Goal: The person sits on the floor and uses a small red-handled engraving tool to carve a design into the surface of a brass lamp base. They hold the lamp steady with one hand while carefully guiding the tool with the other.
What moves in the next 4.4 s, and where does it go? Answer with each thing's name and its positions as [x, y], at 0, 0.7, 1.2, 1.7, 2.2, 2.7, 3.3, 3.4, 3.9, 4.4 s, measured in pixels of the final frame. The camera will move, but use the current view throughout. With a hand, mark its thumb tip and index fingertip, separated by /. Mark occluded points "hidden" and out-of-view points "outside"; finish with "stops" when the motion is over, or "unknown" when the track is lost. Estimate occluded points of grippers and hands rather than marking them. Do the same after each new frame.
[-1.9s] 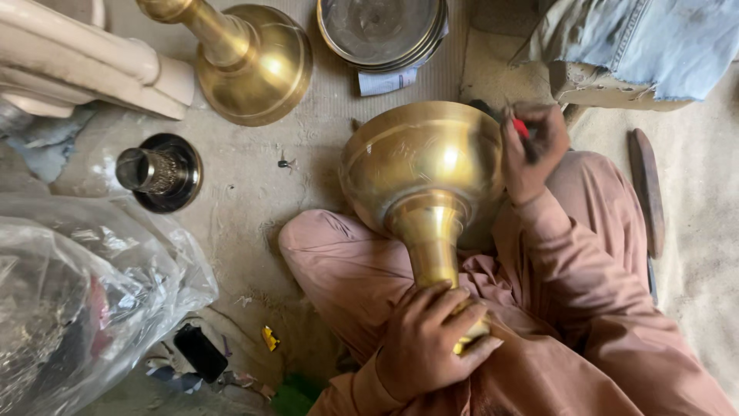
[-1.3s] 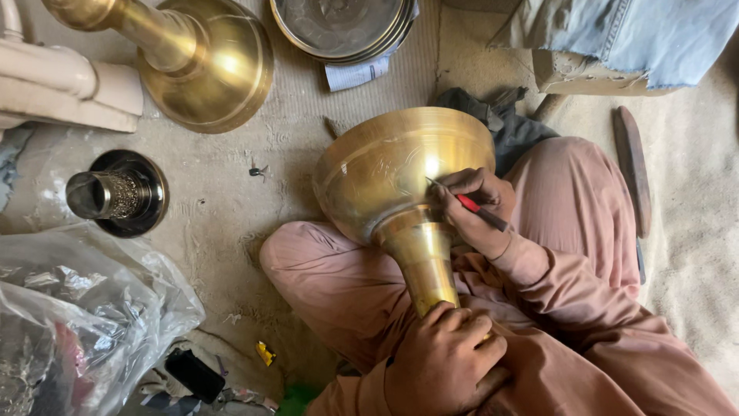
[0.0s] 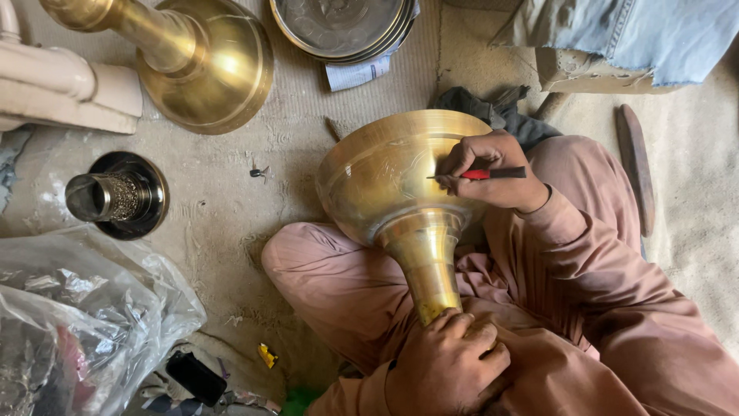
red-handled engraving tool: [476, 174] [476, 177] [470, 178] [473, 176] [462, 182] [479, 201] [475, 203] [479, 204] [478, 209] [470, 189]
right hand: [449, 185]/[460, 182] [457, 188]/[463, 184] [448, 185]/[455, 184] [453, 188]/[463, 184] [447, 193]/[453, 187] [455, 192]/[464, 193] [451, 194]/[461, 200] [456, 195]/[466, 199] [454, 197]/[470, 203] [445, 177]/[453, 182]

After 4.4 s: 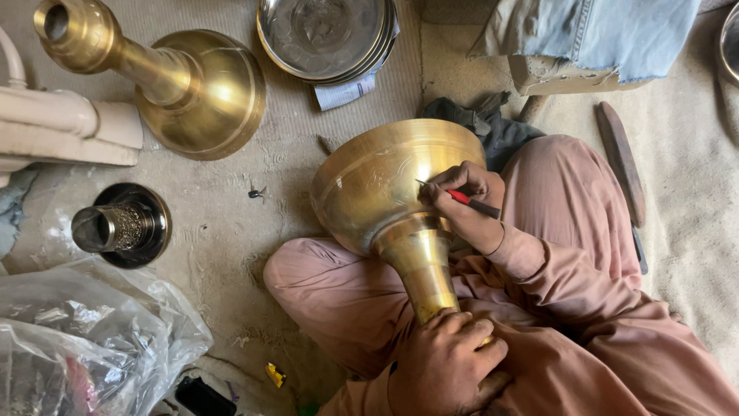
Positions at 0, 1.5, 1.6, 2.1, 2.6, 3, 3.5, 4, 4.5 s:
red-handled engraving tool: [458, 196] [448, 211] [447, 213] [455, 208] [458, 180] [456, 176] [461, 177] [467, 182] [473, 190]
right hand: [434, 187]/[441, 191] [423, 208]/[438, 209] [421, 209]/[438, 210] [429, 205]/[435, 203] [443, 183]/[441, 178] [438, 181]/[440, 172] [442, 185]/[444, 181] [454, 191]/[455, 187] [461, 193]/[459, 194]

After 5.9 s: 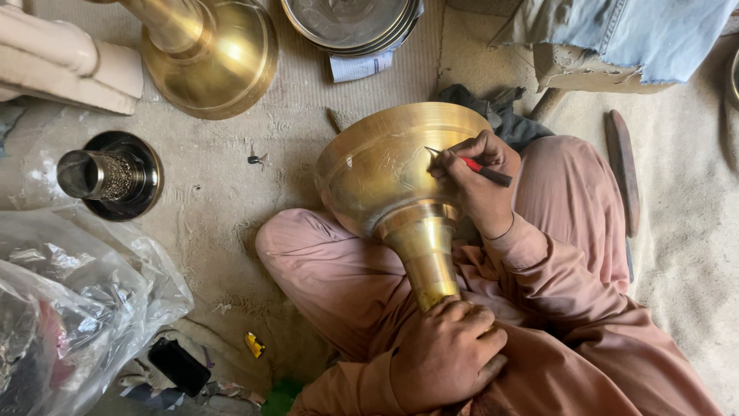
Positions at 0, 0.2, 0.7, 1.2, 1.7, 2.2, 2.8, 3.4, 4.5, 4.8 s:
red-handled engraving tool: [469, 164] [467, 166] [465, 166] [467, 165] [458, 182] [446, 197] [488, 151] [475, 152] [490, 173] [496, 178]
right hand: [448, 151]/[461, 158] [447, 153]/[456, 159] [445, 154]/[454, 162] [448, 152]/[457, 160] [433, 172]/[447, 180] [427, 192]/[437, 193] [469, 154]/[474, 141] [453, 154]/[458, 147] [475, 178]/[477, 177] [477, 180]/[479, 181]

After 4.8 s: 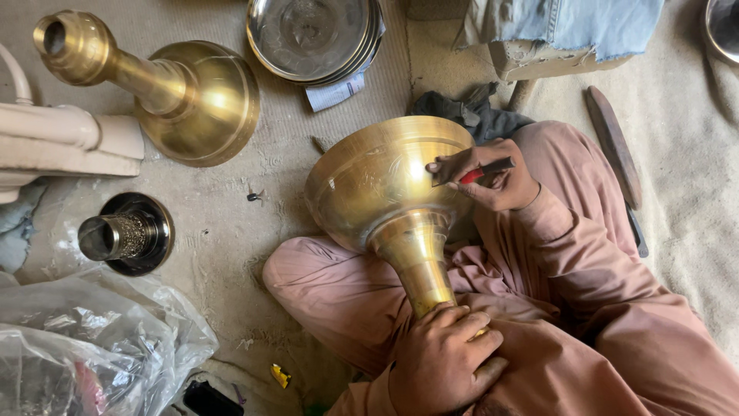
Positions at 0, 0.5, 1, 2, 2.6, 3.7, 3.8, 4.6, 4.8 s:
red-handled engraving tool: [471, 177] [449, 171] [449, 166] [450, 168] [449, 172] [440, 177] stops
left hand: [503, 366]/[495, 338] [505, 364]/[493, 340] [501, 356]/[492, 337] [497, 351]/[490, 337] [499, 353]/[491, 337] [506, 360]/[492, 338] stops
right hand: [453, 182]/[456, 182] [424, 163]/[436, 169] [427, 162]/[438, 166] [425, 168]/[437, 171] [425, 173]/[438, 176] [418, 181]/[428, 181] stops

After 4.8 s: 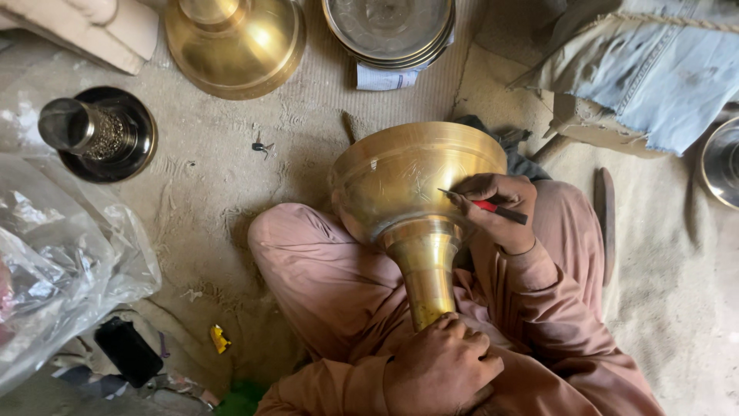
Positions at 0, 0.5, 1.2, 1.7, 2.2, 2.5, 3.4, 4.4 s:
red-handled engraving tool: [484, 206] [482, 209] [474, 218] [473, 216] [485, 206] [485, 201] [473, 208] [476, 213]
right hand: [462, 198]/[470, 200] [461, 196]/[466, 196] [447, 202]/[457, 207] [448, 205]/[461, 212] [470, 187]/[474, 195] [471, 182]/[473, 189] [451, 192]/[458, 200] [458, 194]/[466, 203]

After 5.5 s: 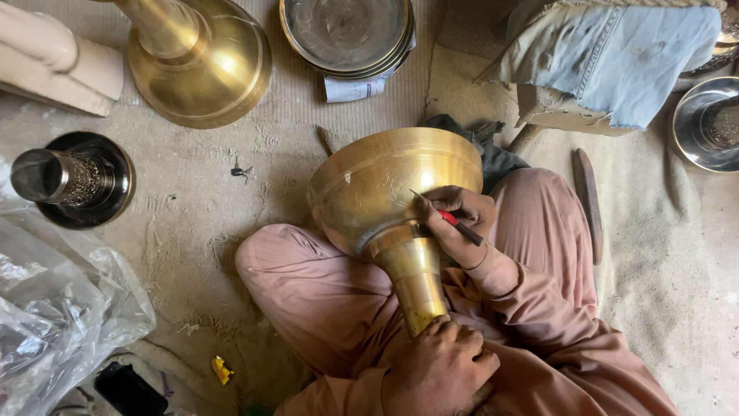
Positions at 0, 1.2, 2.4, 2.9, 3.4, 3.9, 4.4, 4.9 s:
red-handled engraving tool: [447, 217] [439, 224] [480, 199] [473, 195] [470, 198] [475, 198] [475, 204] [474, 209]
left hand: [486, 381]/[484, 361] [485, 384]/[477, 366] [429, 399]/[427, 383] [433, 397]/[430, 384] stops
right hand: [424, 202]/[437, 211] [417, 212]/[434, 218] [464, 198]/[468, 190] [451, 184]/[464, 189] [444, 195]/[462, 200] [451, 190]/[463, 196] [450, 200]/[463, 204] [450, 208]/[470, 212]

